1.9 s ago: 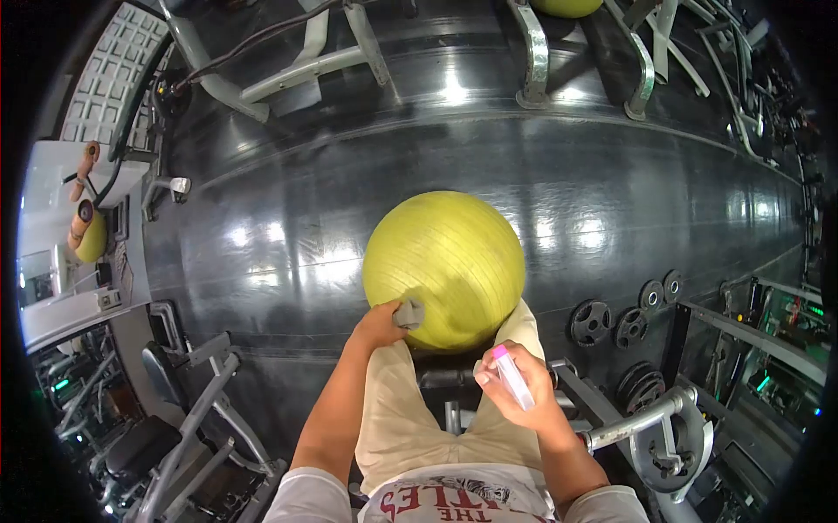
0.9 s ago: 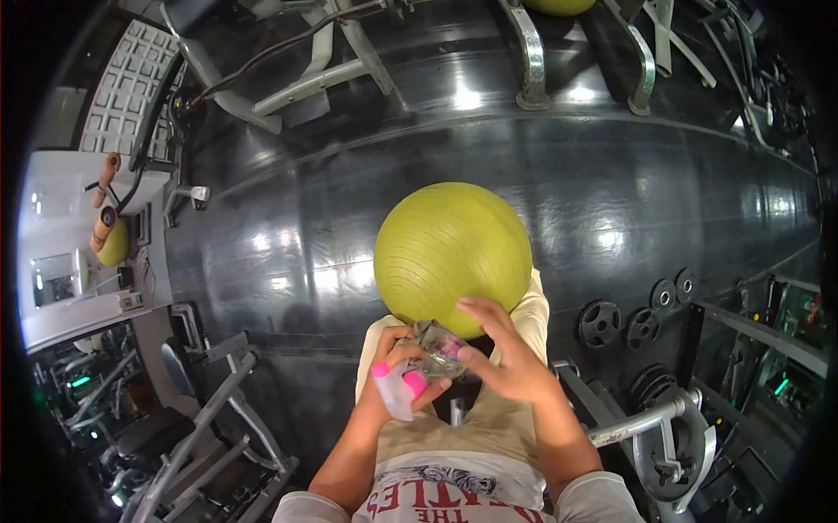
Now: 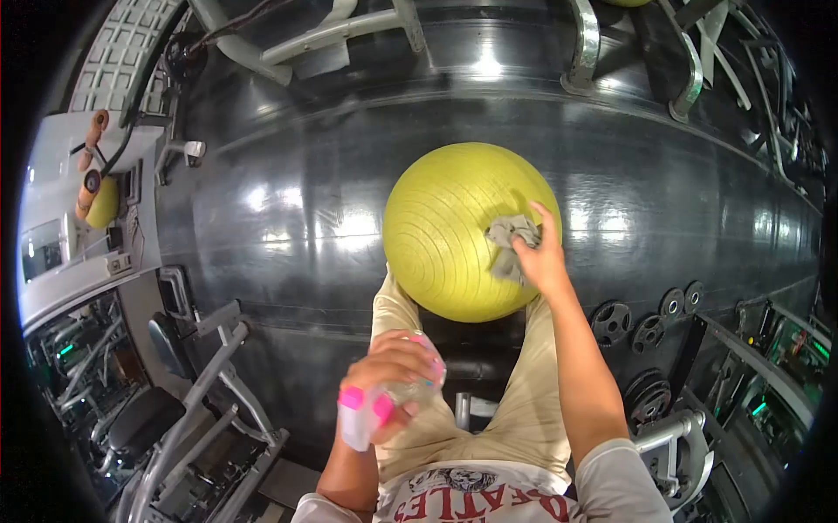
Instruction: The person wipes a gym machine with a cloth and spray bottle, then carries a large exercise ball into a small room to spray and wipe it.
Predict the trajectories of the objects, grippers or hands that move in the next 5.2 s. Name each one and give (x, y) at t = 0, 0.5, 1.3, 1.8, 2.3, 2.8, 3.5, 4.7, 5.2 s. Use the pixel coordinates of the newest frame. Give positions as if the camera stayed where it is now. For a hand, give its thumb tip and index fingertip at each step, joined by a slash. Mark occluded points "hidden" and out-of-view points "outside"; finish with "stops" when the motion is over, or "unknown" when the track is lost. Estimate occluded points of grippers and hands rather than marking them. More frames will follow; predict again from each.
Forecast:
clear spray bottle with pink nozzle: (382, 403) (377, 353) (380, 341) (388, 360) (361, 331) (411, 333) (434, 364) (346, 328) (349, 315)
gray cloth: (511, 245) (496, 307) (550, 261) (536, 256) (586, 274) (567, 292) (580, 297) (464, 316) (379, 200)
left hand: (427, 404)/(417, 381) (411, 354)/(400, 339) (399, 345)/(395, 336) (401, 368)/(398, 361) (383, 328)/(380, 328) (431, 329)/(422, 330) (448, 372)/(443, 366) (362, 324)/(359, 312) (360, 314)/(360, 308)
right hand: (510, 241)/(524, 216) (493, 315)/(506, 287) (574, 245)/(552, 238) (567, 237)/(542, 228) (620, 260)/(594, 252) (601, 279)/(577, 269) (613, 286)/(589, 276) (463, 337)/(444, 326) (374, 210)/(371, 200)

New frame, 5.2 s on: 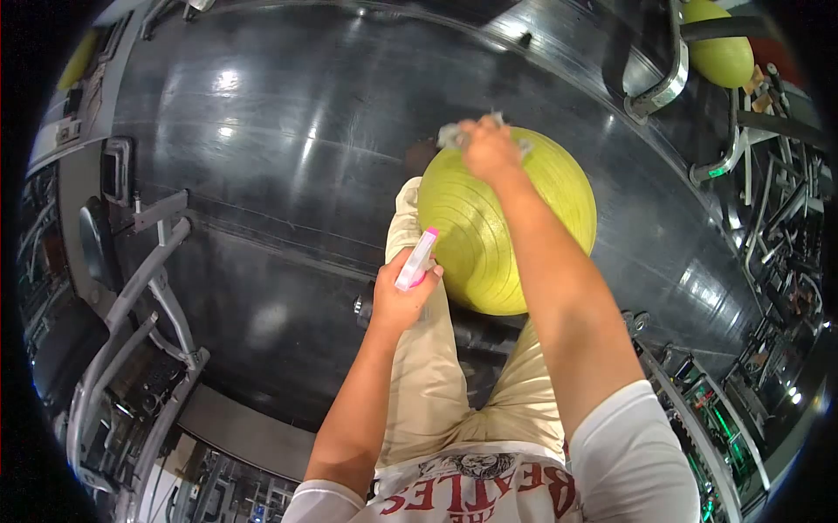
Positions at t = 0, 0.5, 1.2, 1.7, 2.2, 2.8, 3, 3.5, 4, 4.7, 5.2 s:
clear spray bottle with pink nozzle: (415, 265) (416, 266) (427, 267) (402, 281) (404, 280) (416, 278) (429, 274) (429, 271) (420, 272) (416, 271) (435, 260)
gray cloth: (479, 133) (505, 319) (481, 195) (476, 318) (526, 184) (512, 238) (568, 149) (488, 325) (584, 171) (530, 286) (564, 246)
left hand: (437, 269)/(431, 259) (438, 269)/(430, 260) (446, 267)/(438, 255) (428, 274)/(422, 259) (429, 275)/(424, 260) (440, 277)/(435, 262) (452, 274)/(446, 259) (451, 274)/(447, 258) (444, 271)/(439, 256) (440, 270)/(436, 254) (458, 264)/(451, 251)
right hand: (468, 142)/(465, 128) (492, 346)/(483, 330) (465, 225)/(454, 215) (491, 312)/(485, 307) (517, 207)/(508, 190) (528, 245)/(524, 232) (556, 158)/(553, 144) (496, 333)/(488, 320) (583, 177)/(582, 163) (538, 293)/(540, 282) (544, 267)/(547, 247)

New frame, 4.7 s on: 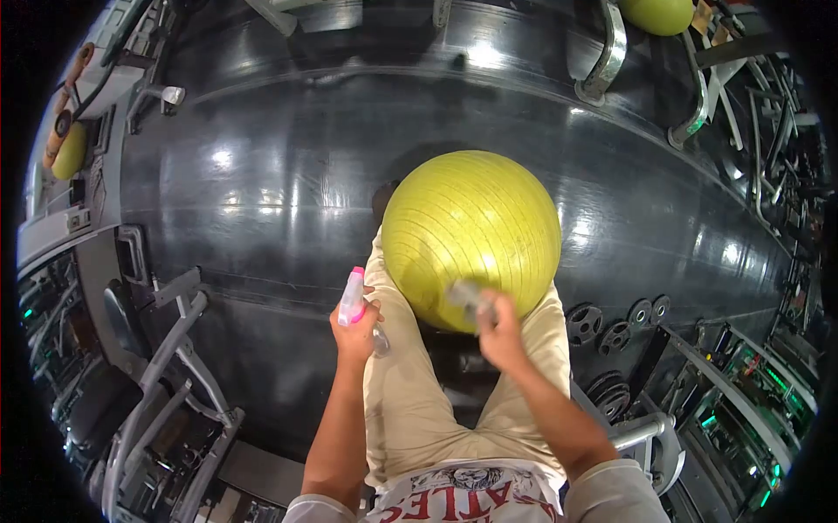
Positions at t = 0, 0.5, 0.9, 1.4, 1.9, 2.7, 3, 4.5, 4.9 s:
clear spray bottle with pink nozzle: (355, 307) (369, 295) (476, 287) (478, 256) (463, 260) (355, 263) (368, 269) (407, 283) (418, 279)
gray cloth: (471, 302) (505, 255) (486, 350) (594, 198) (563, 178) (484, 337) (410, 192) (513, 154) (490, 308)
left hand: (376, 303)/(371, 290) (390, 295)/(384, 285) (497, 288)/(482, 295) (494, 255)/(485, 265) (483, 261)/(468, 258) (382, 251)/(378, 247) (394, 260)/(390, 256) (440, 278)/(434, 264) (447, 279)/(439, 271)
right hand: (480, 307)/(483, 295) (489, 280)/(486, 260) (479, 339)/(475, 327) (603, 188)/(601, 184) (567, 169)/(568, 160) (485, 350)/(464, 340) (416, 208)/(399, 195) (518, 162)/(519, 153) (492, 322)/(490, 308)

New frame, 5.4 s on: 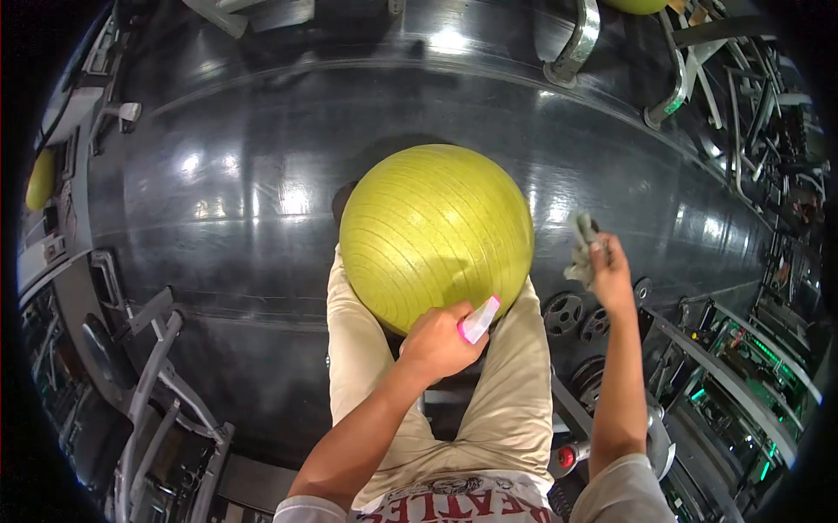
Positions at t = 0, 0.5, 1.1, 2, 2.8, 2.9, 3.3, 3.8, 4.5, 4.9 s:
yellow-green exercise ball: (436, 241) (436, 241) (436, 241) (436, 241) (413, 208) (415, 207) (440, 250) (442, 237) (435, 247) (435, 247)
clear spray bottle with pink nozzle: (473, 327) (459, 330) (386, 307) (394, 301) (324, 257) (326, 256) (319, 286) (334, 274) (375, 349) (363, 354)
gray cloth: (583, 250) (529, 219) (471, 351) (436, 328) (516, 230) (516, 224) (561, 273) (518, 274) (553, 218) (425, 177)
left hand: (484, 327)/(468, 323) (484, 333)/(465, 328) (411, 302)/(398, 293) (425, 299)/(391, 270) (353, 227)/(330, 220) (352, 226)/(330, 219) (335, 233)/(326, 252) (351, 235)/(341, 245) (410, 344)/(392, 350) (400, 358)/(390, 345)
right hand: (593, 243)/(588, 240) (534, 217)/(539, 211) (488, 321)/(487, 317) (444, 322)/(445, 309) (526, 212)/(510, 212) (524, 209)/(506, 209) (572, 252)/(558, 253) (520, 258)/(530, 265) (558, 196)/(562, 199) (415, 189)/(416, 176)

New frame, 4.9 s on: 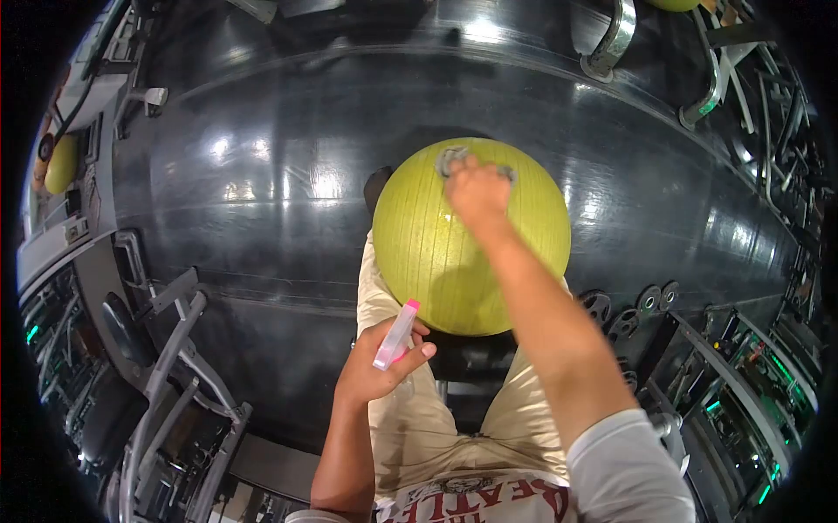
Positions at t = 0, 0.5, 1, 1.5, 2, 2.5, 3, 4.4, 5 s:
clear spray bottle with pink nozzle: (395, 344) (372, 350) (356, 338) (363, 344) (375, 334) (362, 329) (382, 318) (441, 298) (399, 293)
gray cloth: (465, 165) (450, 304) (451, 192) (454, 337) (487, 157) (446, 363) (514, 163) (541, 231) (516, 256)
left hand: (434, 350)/(423, 336) (405, 352)/(402, 342) (393, 338)/(387, 329) (397, 347)/(394, 338) (414, 335)/(412, 314) (400, 334)/(396, 311) (417, 312)/(411, 294) (477, 288)/(466, 291) (427, 281)/(421, 268)
right hand: (454, 176)/(456, 163) (434, 326)/(429, 311) (430, 221)/(429, 207) (437, 354)/(437, 344) (477, 175)/(487, 166) (445, 368)/(451, 358) (514, 168)/(519, 158) (520, 253)/(527, 235) (522, 259)/(517, 245)

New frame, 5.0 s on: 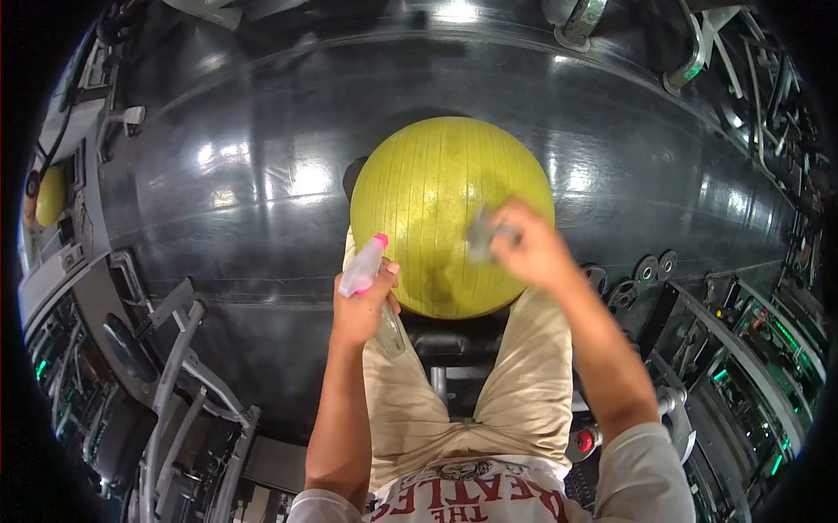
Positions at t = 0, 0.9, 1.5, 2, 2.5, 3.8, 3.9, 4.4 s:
clear spray bottle with pink nozzle: (368, 284) (375, 272) (340, 284) (348, 292) (321, 295) (406, 313) (411, 314) (392, 316)
gray cloth: (486, 235) (459, 313) (451, 229) (448, 78) (449, 205) (459, 328) (448, 335) (474, 203)
left hand: (394, 269)/(389, 256) (403, 254)/(400, 254) (367, 269)/(366, 274) (375, 279)/(372, 282) (350, 281)/(348, 278) (444, 306)/(434, 307) (447, 308)/(438, 309) (426, 304)/(417, 290)
right hand: (493, 239)/(486, 224) (456, 307)/(455, 291) (450, 254)/(450, 233) (452, 79)/(455, 64) (442, 244)/(429, 221) (456, 341)/(447, 333) (449, 344)/(442, 337) (479, 223)/(472, 206)

